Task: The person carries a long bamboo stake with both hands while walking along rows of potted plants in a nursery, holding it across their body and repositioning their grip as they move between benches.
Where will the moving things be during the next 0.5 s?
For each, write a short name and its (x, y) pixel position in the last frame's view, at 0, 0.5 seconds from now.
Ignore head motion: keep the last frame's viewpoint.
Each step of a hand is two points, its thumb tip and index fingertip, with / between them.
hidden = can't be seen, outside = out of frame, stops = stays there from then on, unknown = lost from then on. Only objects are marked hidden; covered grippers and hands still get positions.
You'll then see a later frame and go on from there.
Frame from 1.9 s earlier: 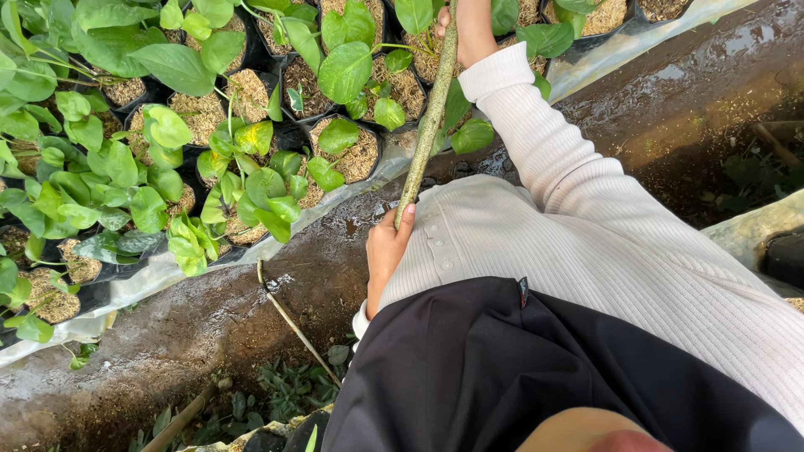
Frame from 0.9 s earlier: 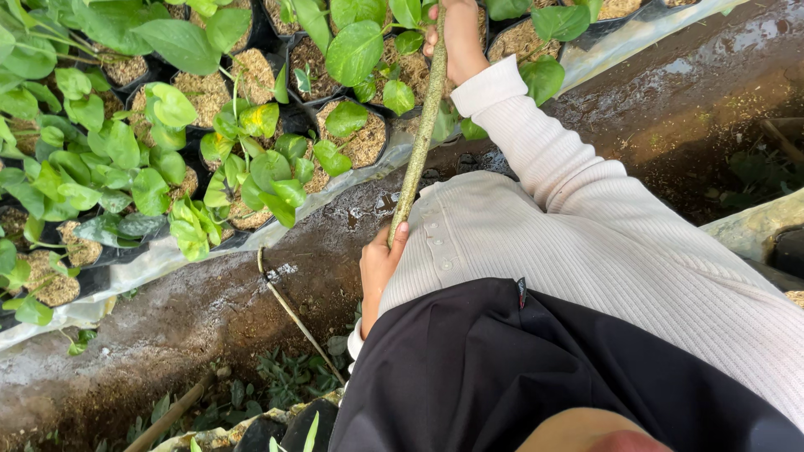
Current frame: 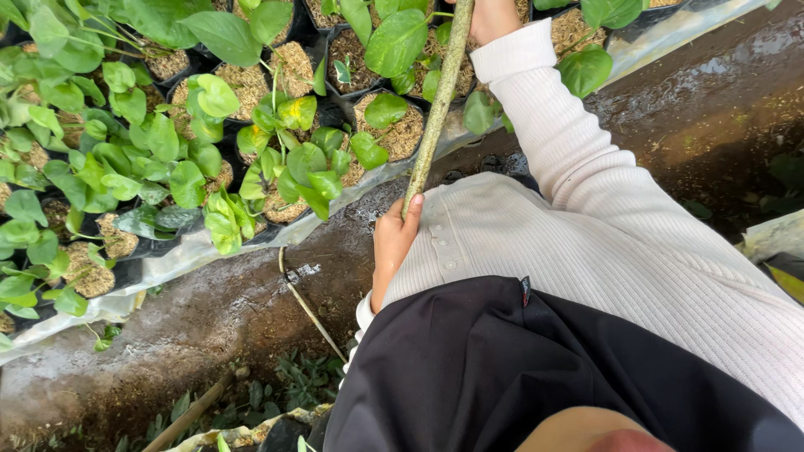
long mottled bamboo stake: (438, 110) (487, 10)
left hand: (418, 198)/(415, 209) (456, 124)/(448, 140)

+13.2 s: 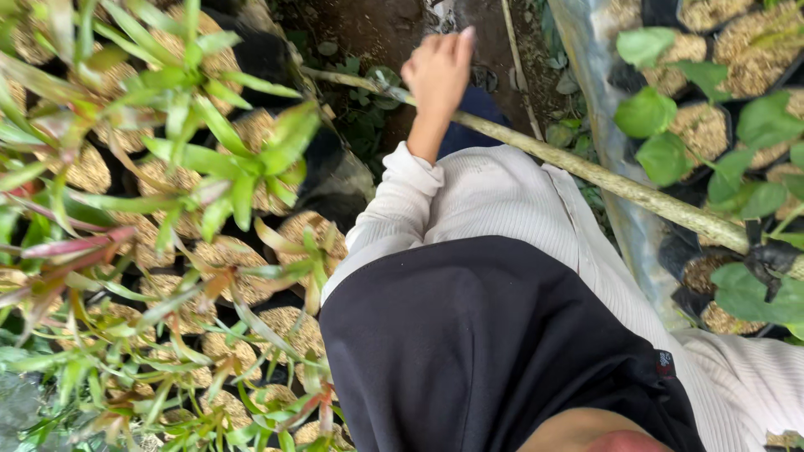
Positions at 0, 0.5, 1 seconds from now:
long mottled bamboo stake: hidden (676, 227) (723, 265)
left hand: (475, 25)/(464, 27) (600, 158)/(598, 148) (669, 250)/(651, 250)

